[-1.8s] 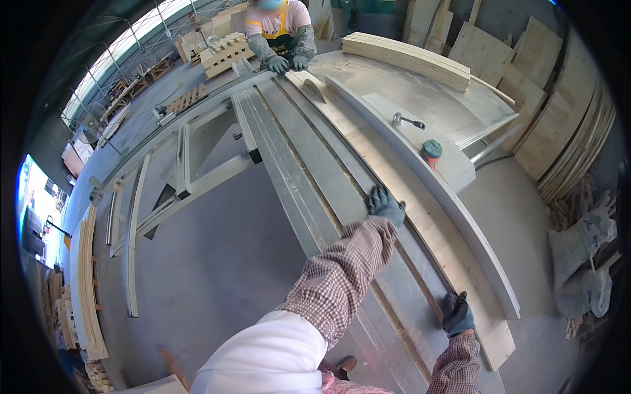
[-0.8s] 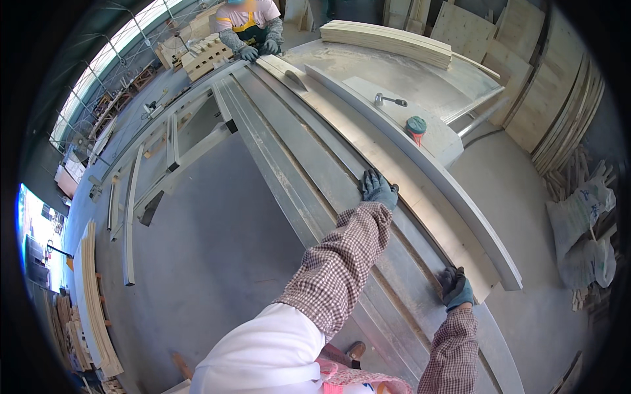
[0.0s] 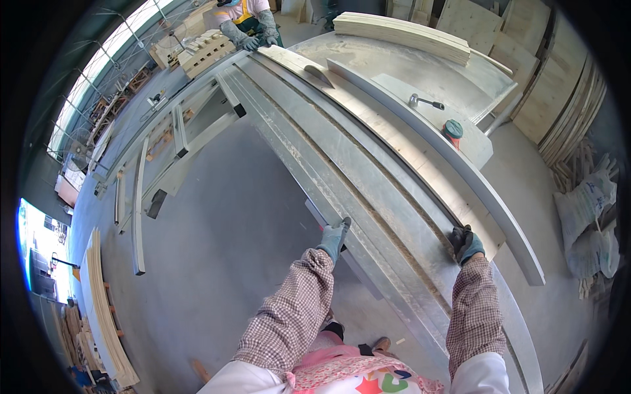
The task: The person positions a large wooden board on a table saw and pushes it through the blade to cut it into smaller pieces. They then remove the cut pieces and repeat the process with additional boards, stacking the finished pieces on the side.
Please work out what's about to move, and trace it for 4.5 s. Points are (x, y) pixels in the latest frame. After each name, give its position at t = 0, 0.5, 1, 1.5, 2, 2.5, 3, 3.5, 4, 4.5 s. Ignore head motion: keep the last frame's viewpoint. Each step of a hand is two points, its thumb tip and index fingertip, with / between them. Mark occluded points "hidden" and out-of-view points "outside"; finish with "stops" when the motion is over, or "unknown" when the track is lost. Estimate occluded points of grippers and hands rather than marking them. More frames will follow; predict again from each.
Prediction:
long pale wooden board: (370, 115) (307, 82) (305, 83) (312, 90) (320, 91) (334, 95) (284, 64) (289, 62) (266, 37) (266, 37)
metal sliding saw table with crosscut frame: (350, 177) (298, 142) (300, 137) (303, 139) (308, 138) (323, 152) (276, 105) (283, 103) (284, 105) (278, 100)
left hand: (348, 217)/(343, 225) (288, 172)/(281, 186) (288, 166)/(280, 178) (288, 166)/(281, 181) (282, 152)/(283, 164) (293, 160)/(291, 168) (253, 109)/(254, 121) (252, 106)/(252, 119) (253, 104)/(254, 118) (248, 103)/(251, 114)
right hand: (468, 224)/(460, 227) (415, 185)/(408, 186) (409, 174)/(399, 175) (410, 177)/(399, 179) (394, 155)/(382, 154) (405, 166)/(393, 163) (331, 103)/(325, 102) (328, 98)/(323, 97) (326, 104)/(333, 106) (328, 108)/(343, 115)

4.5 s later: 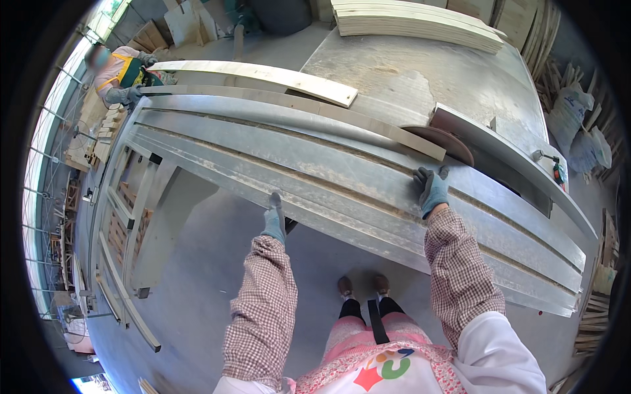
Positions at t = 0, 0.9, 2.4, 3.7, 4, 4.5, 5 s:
metal sliding saw table with crosscut frame: (330, 172) (283, 163) (429, 213) (499, 244) (497, 268) (495, 270) (522, 280)
left hand: (274, 193)/(279, 203) (273, 208)/(282, 220) (327, 216)/(331, 222) (451, 278)/(431, 284) (468, 302)/(454, 305) (500, 321)/(491, 321) (485, 353)/(482, 345)
right hand: (429, 169)/(441, 168) (496, 282)/(503, 277) (537, 299)/(538, 299) (575, 319)/(577, 315) (563, 328)/(563, 328) (574, 307)/(577, 302) (584, 261)/(595, 244)

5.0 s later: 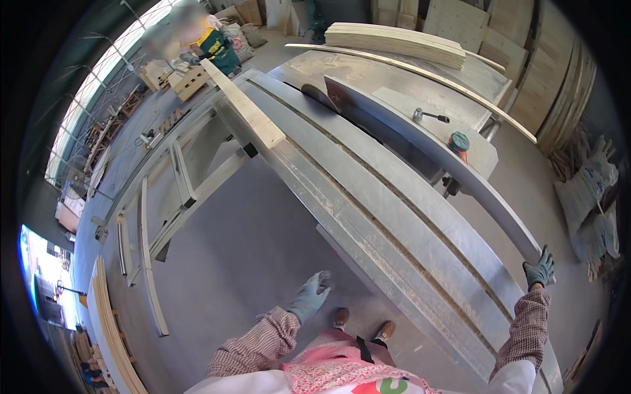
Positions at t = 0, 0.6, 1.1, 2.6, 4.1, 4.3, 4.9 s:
long pale wooden board: (242, 103) (242, 103) (242, 103) (242, 103) (242, 103) (242, 103) (287, 142)
metal sliding saw table with crosscut frame: (380, 212) (380, 212) (380, 212) (376, 208) (357, 193) (388, 216) (411, 228)
green tape measure with red strap: (459, 142) (459, 142) (434, 117) (429, 252) (429, 252) (429, 252) hidden
left hand: (327, 289)/(326, 275) (453, 194)/(453, 165) (444, 130)/(428, 104) (367, 236)/(341, 212) (231, 238)/(214, 231) (225, 262)/(206, 256) (234, 297)/(208, 291)
right hand: (529, 267)/(549, 246) (524, 248)/(532, 231) (507, 241)/(515, 228) (460, 292)/(472, 270) (519, 305)/(528, 305) (513, 283)/(526, 272) (332, 228)/(344, 190)

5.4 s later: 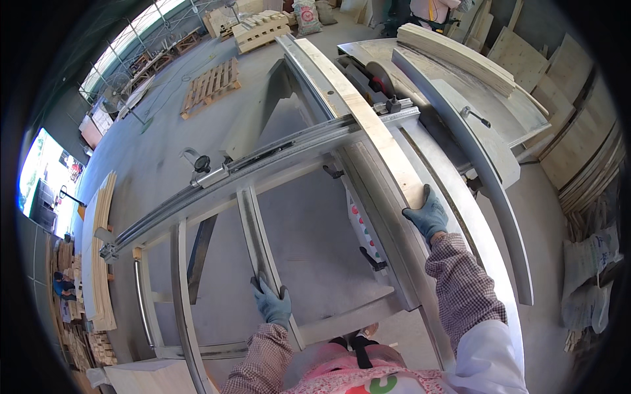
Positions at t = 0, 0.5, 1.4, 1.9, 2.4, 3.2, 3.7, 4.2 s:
long pale wooden board: (367, 118) (376, 151) (288, 291) (282, 259) (301, 226) (284, 216) (294, 211) (310, 197)
metal sliding saw table with crosscut frame: (454, 251) (453, 280) (448, 225) stops
left hand: (283, 287)/(257, 274) (287, 286)/(260, 274) (122, 309)/(127, 295) (154, 347)/(160, 333) (193, 297)/(198, 289) (228, 242)/(234, 239) (220, 246)/(235, 244) (201, 246)/(207, 245)
right hand: (409, 211)/(431, 186) (443, 284)/(469, 239) (355, 324)/(317, 285) (323, 245)/(289, 224) (364, 196)/(339, 176) (345, 206)/(345, 196) (300, 204)/(301, 209) (302, 200)/(300, 210)

